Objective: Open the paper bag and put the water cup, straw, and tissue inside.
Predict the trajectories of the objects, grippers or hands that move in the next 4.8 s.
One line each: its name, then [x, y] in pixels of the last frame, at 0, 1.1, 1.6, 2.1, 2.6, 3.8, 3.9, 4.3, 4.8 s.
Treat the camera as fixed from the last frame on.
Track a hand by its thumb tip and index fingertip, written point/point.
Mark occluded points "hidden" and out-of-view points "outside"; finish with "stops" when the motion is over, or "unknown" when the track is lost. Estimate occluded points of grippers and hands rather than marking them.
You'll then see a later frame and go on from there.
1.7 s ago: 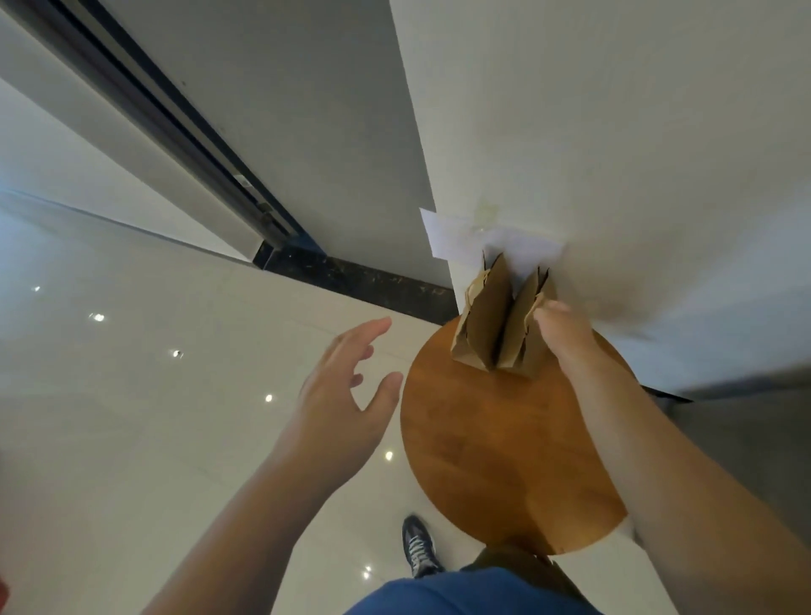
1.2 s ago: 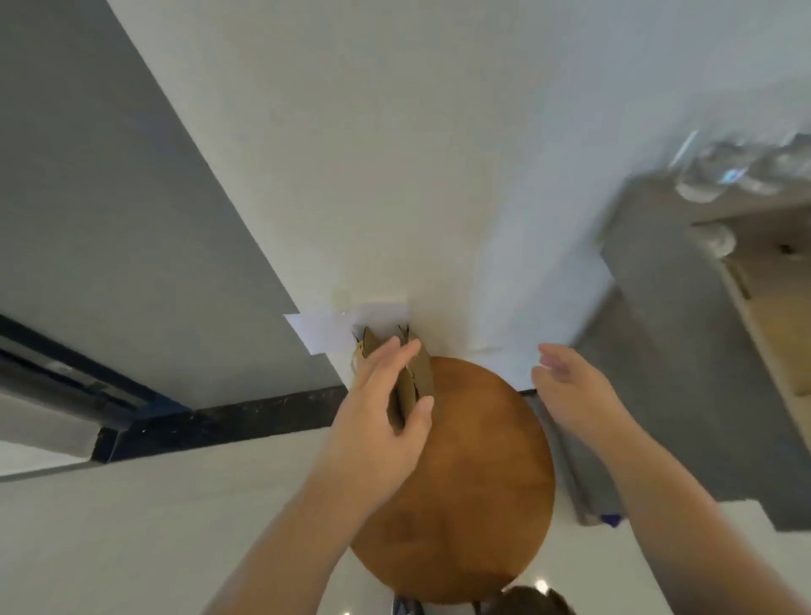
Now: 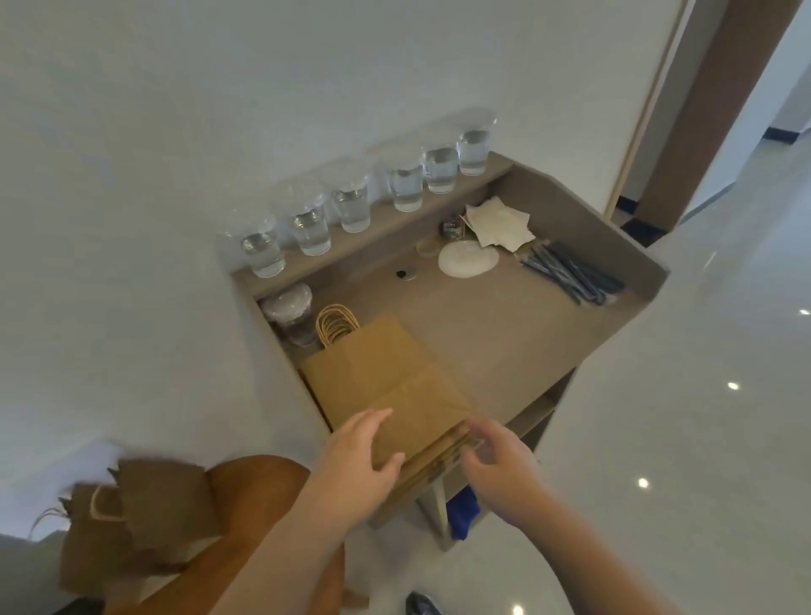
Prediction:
brown paper bag: [383, 387] [441, 280] [438, 247] [472, 247] [500, 256] [409, 339] [408, 337] [397, 361] [399, 347]
left hand: [402, 445]/[391, 401] [499, 289]/[500, 278] unknown
right hand: [462, 444]/[451, 415] [470, 253]/[451, 262] [511, 230]/[489, 207] [514, 199]/[483, 203] [521, 220]/[513, 221] [378, 239]/[392, 248] [370, 258]/[381, 269] [322, 303]/[324, 300] [298, 318]/[292, 296]

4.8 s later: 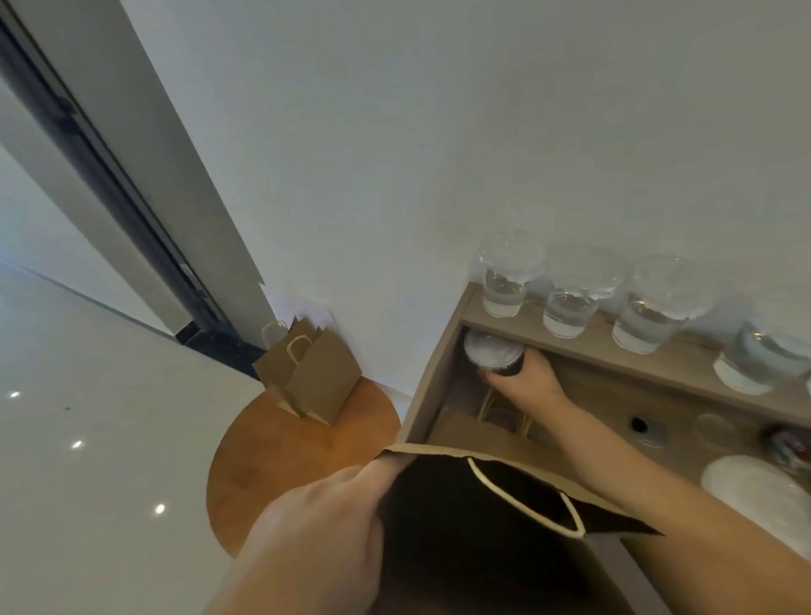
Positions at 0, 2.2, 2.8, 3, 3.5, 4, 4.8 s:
brown paper bag: [507, 539] outside outside outside outside outside outside
lidded clear plastic water cup: [495, 356] outside outside outside outside outside outside
left hand: [393, 468]/[422, 406] outside outside outside outside [776, 610]/outside outside
right hand: [477, 372]/[497, 344] outside outside outside outside outside/[751, 573] outside

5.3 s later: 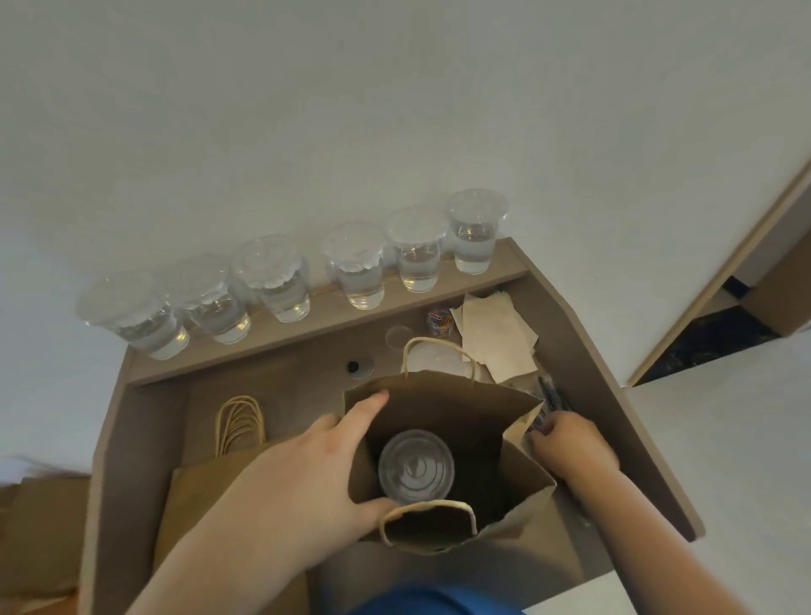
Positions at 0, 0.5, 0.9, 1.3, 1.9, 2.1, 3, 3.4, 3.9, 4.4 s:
brown paper bag: [456, 469] [450, 467] [437, 464] [451, 455] [444, 467] [448, 473] [432, 473] [437, 474] [421, 465] [398, 472]
black wrapped straw: [549, 396] [654, 297] [502, 409] [446, 429] [453, 443] [453, 439] hidden hidden hidden hidden
left hand: [413, 500]/[391, 378] [402, 484]/[376, 379] [401, 486]/[375, 380] [390, 462]/[381, 381] [380, 535]/[365, 487] [382, 527]/[374, 495] [379, 470]/[371, 467] [395, 447]/[386, 384] [368, 443]/[372, 429] [331, 463]/[338, 450]
right hand: [528, 437]/[534, 440] [627, 292]/[615, 293] [476, 430]/[466, 417] [534, 352]/[519, 356] [518, 531]/[509, 465] [499, 546]/[500, 514] [500, 460]/[487, 436] [484, 436]/[469, 411] [461, 425]/[448, 429] [444, 326]/[435, 321]

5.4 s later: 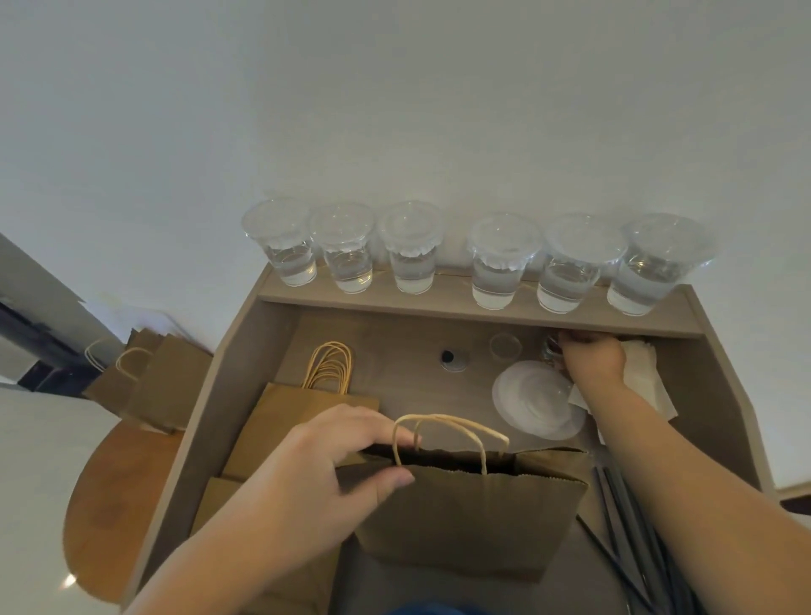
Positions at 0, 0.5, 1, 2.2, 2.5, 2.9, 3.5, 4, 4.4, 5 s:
brown paper bag: [469, 510] [472, 516] [454, 569] [454, 569] [454, 569] [468, 592] outside outside [391, 556] [380, 554]
blue paper clip: hidden hidden [504, 384] [489, 430] hidden hidden hidden hidden hidden hidden
left hand: [406, 475]/[417, 433] [414, 485]/[423, 409] [478, 402]/[486, 371] [465, 434]/[478, 411] outside/[453, 412] [456, 480]/[451, 467] [462, 491]/[469, 485] [443, 483]/[450, 480] [381, 574]/[415, 434] outside/[375, 502]
right hand: [561, 333]/[560, 341] [574, 386]/[560, 395] [535, 385]/[518, 395] [515, 422]/[508, 435] [553, 384]/[555, 393] [471, 472]/[479, 476] [466, 482]/[468, 488] [451, 476]/[466, 492] [455, 495]/[461, 494] [547, 439]/[543, 433]

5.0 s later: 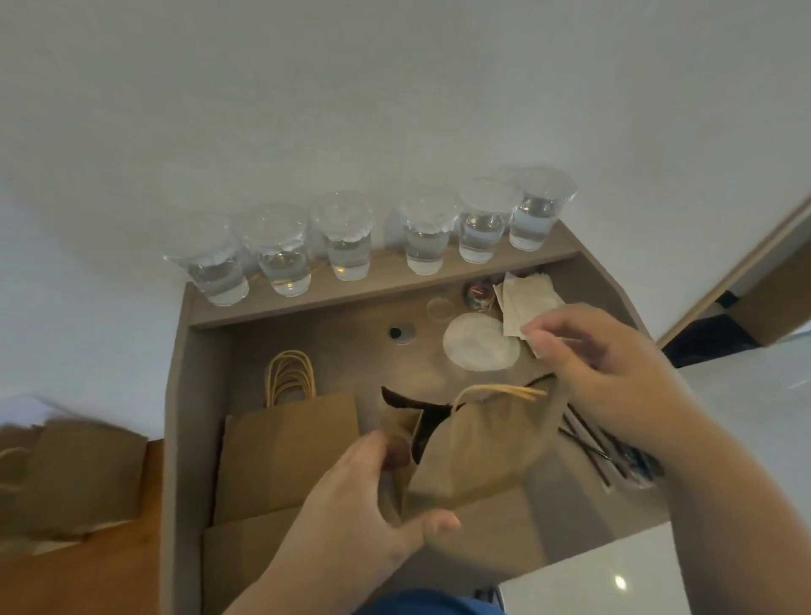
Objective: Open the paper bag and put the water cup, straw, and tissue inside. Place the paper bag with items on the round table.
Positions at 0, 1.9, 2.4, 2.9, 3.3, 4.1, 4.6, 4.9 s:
brown paper bag: [471, 450] hidden hidden hidden hidden outside outside [119, 524]

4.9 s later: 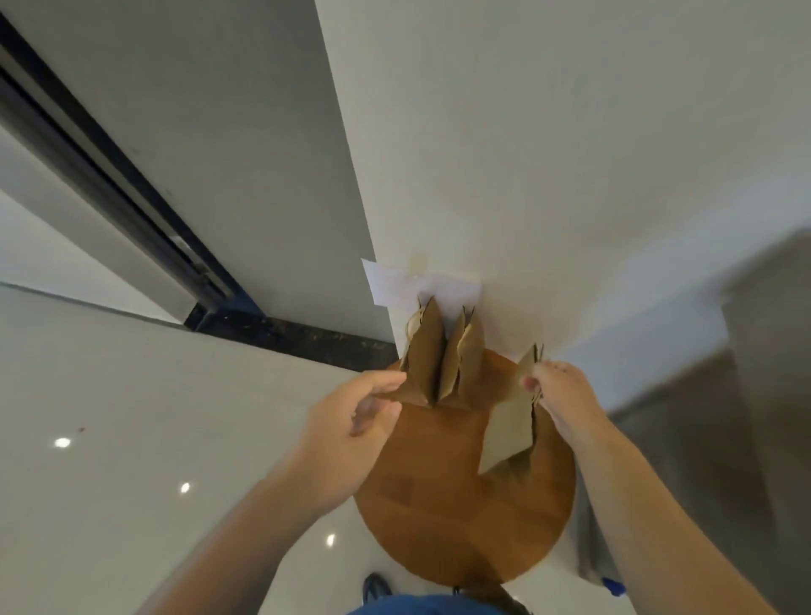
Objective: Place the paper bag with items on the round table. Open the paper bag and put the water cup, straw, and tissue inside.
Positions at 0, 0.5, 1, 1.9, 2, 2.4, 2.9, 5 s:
brown paper bag: [513, 425] [503, 371] [512, 370] stops
left hand: [399, 400]/[405, 373] [437, 348]/[432, 325] [458, 397]/[465, 363] outside outside outside outside unknown
right hand: [530, 373]/[524, 378] [502, 340]/[504, 342] [545, 390]/[556, 371] outside outside outside outside unknown

